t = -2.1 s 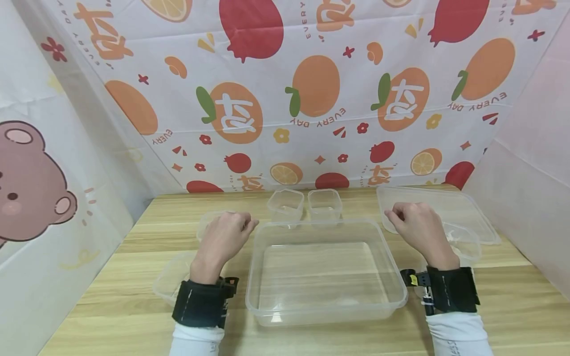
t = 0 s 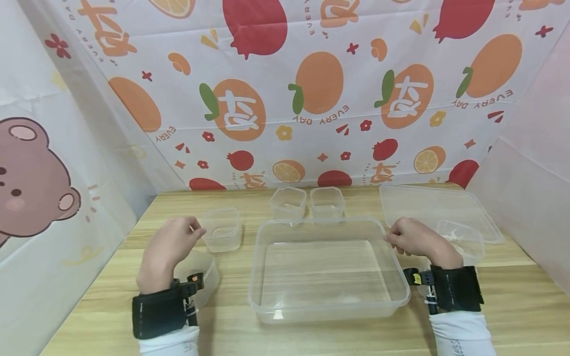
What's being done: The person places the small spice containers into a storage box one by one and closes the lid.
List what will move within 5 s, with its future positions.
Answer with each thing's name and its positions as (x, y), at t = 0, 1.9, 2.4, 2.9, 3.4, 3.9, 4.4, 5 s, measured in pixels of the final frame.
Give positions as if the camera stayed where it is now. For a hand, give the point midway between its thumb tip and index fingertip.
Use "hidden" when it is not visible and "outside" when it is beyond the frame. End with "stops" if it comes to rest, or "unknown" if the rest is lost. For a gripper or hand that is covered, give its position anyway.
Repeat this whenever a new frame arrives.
small clear plastic container: (194, 278) hidden (194, 271) (196, 254) (199, 246) (210, 234) (219, 225) (231, 214)

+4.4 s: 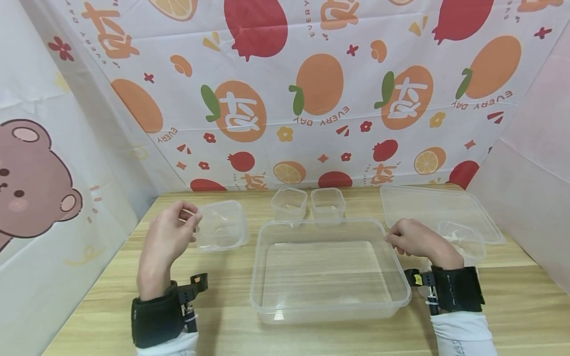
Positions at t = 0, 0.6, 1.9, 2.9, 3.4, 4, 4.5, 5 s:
small clear plastic container: (221, 224) (233, 216) (261, 219) (269, 224) (271, 226) (272, 228) (273, 231) (275, 235)
left hand: (184, 216) (196, 208) (225, 210) (233, 214) (236, 216) (236, 218) (238, 221) (242, 223)

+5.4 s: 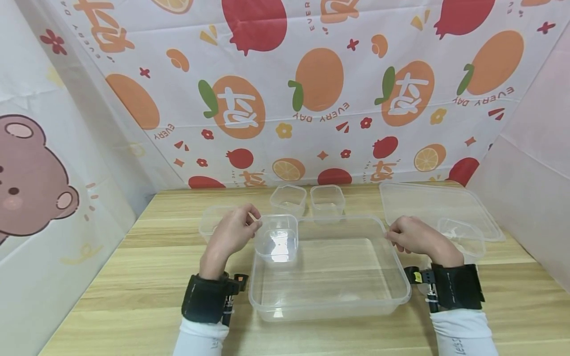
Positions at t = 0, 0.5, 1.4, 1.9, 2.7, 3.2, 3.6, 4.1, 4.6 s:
left hand: (243, 223) (245, 224) (245, 227) (245, 226) (244, 228) (245, 227) (243, 217) (230, 214) (219, 213)

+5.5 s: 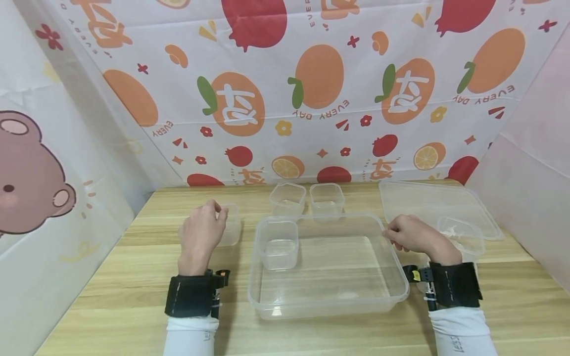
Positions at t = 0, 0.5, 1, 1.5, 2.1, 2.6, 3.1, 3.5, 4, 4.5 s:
left hand: (206, 211) (200, 210) (196, 212) (199, 218) (201, 225) (190, 226) (187, 230) (183, 231) (185, 235) (186, 235)

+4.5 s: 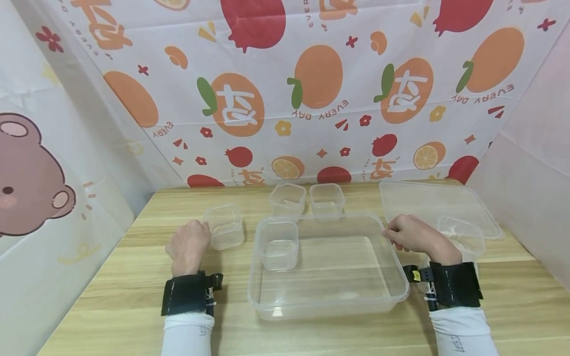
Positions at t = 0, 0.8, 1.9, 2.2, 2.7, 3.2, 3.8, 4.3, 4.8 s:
small clear plastic container: (224, 226) (224, 222) (223, 213) (225, 210) (229, 208) (233, 208) (236, 205) (242, 203) (250, 202)
left hand: (186, 235) (188, 229) (185, 220) (186, 217) (189, 214) (193, 211) (196, 209) (201, 208) (210, 207)

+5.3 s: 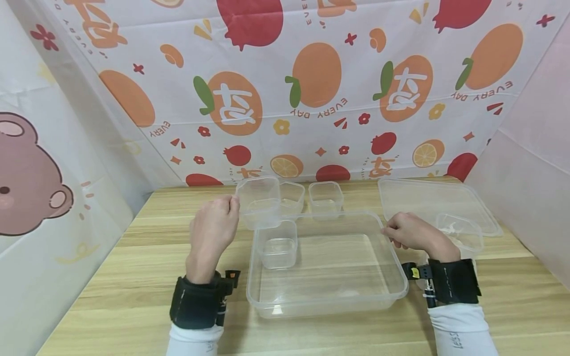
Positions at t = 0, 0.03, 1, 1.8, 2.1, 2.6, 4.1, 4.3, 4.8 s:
small clear plastic container: (258, 203) (260, 203) (275, 202) (276, 203) (280, 199) (299, 203) (320, 219) (317, 222) (319, 227)
left hand: (219, 208) (220, 209) (235, 211) (236, 212) (237, 210) (254, 209) (277, 218) (277, 220) (279, 226)

